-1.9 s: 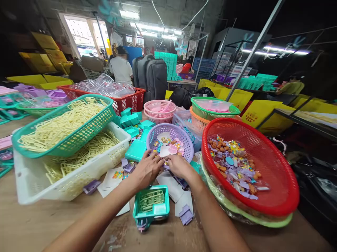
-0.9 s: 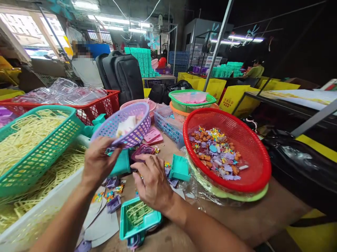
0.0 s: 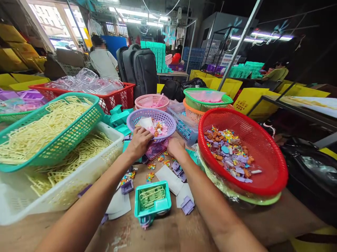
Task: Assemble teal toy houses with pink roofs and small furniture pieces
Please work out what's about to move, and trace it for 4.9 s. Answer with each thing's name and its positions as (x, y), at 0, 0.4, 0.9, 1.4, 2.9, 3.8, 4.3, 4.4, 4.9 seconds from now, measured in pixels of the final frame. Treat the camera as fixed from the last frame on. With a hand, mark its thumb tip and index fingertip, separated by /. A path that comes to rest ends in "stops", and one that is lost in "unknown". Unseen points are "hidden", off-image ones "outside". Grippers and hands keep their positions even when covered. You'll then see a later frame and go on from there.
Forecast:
lavender perforated basket: (152, 124) (159, 129) stops
pink roof panel: (161, 146) (162, 158) (148, 211) (150, 207) outside outside outside outside outside
teal toy house with yellow parts inside: (153, 200) (153, 200) (155, 218) (157, 215) outside outside outside outside outside
left hand: (152, 140)/(153, 141) (160, 156)/(158, 138) (152, 229)/(159, 183) (151, 224)/(151, 183) outside outside outside outside outside
right hand: (164, 146)/(168, 143) (166, 153)/(163, 153) (156, 220)/(157, 178) (164, 218)/(158, 184) unknown

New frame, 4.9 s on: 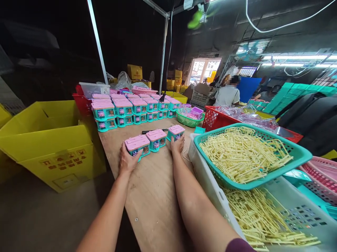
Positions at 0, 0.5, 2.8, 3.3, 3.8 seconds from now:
finished teal house with pink roof: (176, 133) (173, 131) (273, 179) stops
left hand: (141, 150)/(128, 140) (141, 149)/(124, 141) outside unknown
right hand: (173, 138)/(183, 133) (169, 132)/(182, 131) outside unknown

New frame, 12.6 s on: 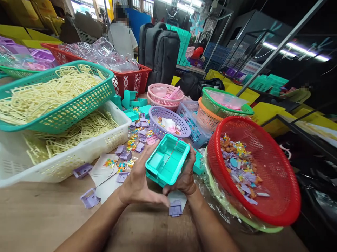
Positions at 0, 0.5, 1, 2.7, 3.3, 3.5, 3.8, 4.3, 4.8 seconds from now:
teal house half shell: (173, 163) (181, 177) (180, 167) (151, 237) (139, 241) (140, 228) (148, 219) (149, 231) (140, 226)
teal house half shell: (162, 155) (172, 181) (171, 173) (149, 221) (145, 209) (144, 205) (143, 200) (146, 212) (138, 203)
left hand: (171, 198)/(160, 142) (176, 197)/(177, 157) (174, 185)/(169, 155) (152, 248)/(156, 207) unknown
right hand: (161, 191)/(191, 145) (205, 160)/(179, 151) (201, 151)/(182, 148) (138, 248)/(148, 206) outside/(135, 211) (116, 242)/(136, 208) outside/(149, 185) outside/(153, 201) outside/(142, 188)

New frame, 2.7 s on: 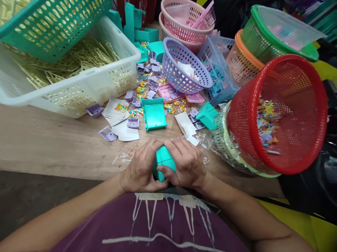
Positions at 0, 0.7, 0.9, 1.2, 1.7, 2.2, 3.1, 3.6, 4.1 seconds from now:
teal house half shell: (165, 165) (155, 166) (155, 159) (163, 152) (163, 161) (155, 156) (158, 158) (151, 157) (169, 156)
teal house half shell: (163, 154) (160, 145) (159, 142) (158, 138) (160, 148) (153, 140) (158, 145) (164, 144) (169, 144)
right hand: (156, 169)/(162, 145) (132, 171)/(150, 147) (137, 163)/(150, 145) (153, 195)/(166, 123) (158, 173)/(166, 142) (153, 175)/(157, 128) (161, 156)/(157, 134) (126, 179)/(145, 145) (153, 181)/(165, 128)

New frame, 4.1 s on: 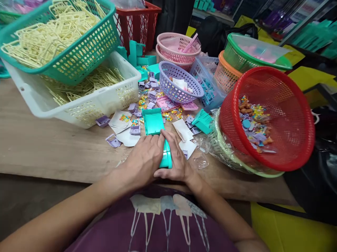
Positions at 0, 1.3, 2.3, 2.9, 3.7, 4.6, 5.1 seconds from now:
teal house half shell: (166, 157) (152, 157) (153, 170) (160, 160) (165, 158) (166, 153) (166, 153)
teal house half shell: (153, 121) (153, 121) (153, 121) (153, 121) (153, 121) (153, 120) (155, 129)
teal house half shell: (166, 146) (150, 144) (151, 153) (159, 149) (165, 148) (167, 143) (167, 143)
left hand: (160, 165)/(163, 142) (148, 180)/(150, 143) (151, 172)/(138, 142) (148, 154)/(153, 144) (150, 157)/(161, 138) (154, 131)/(151, 130) (167, 114)/(166, 115)
right hand: (151, 178)/(161, 132) (178, 156)/(184, 134) (165, 167)/(166, 147) (183, 151)/(168, 144) (181, 157)/(172, 142) (166, 121)/(166, 114) (176, 112)/(173, 108)

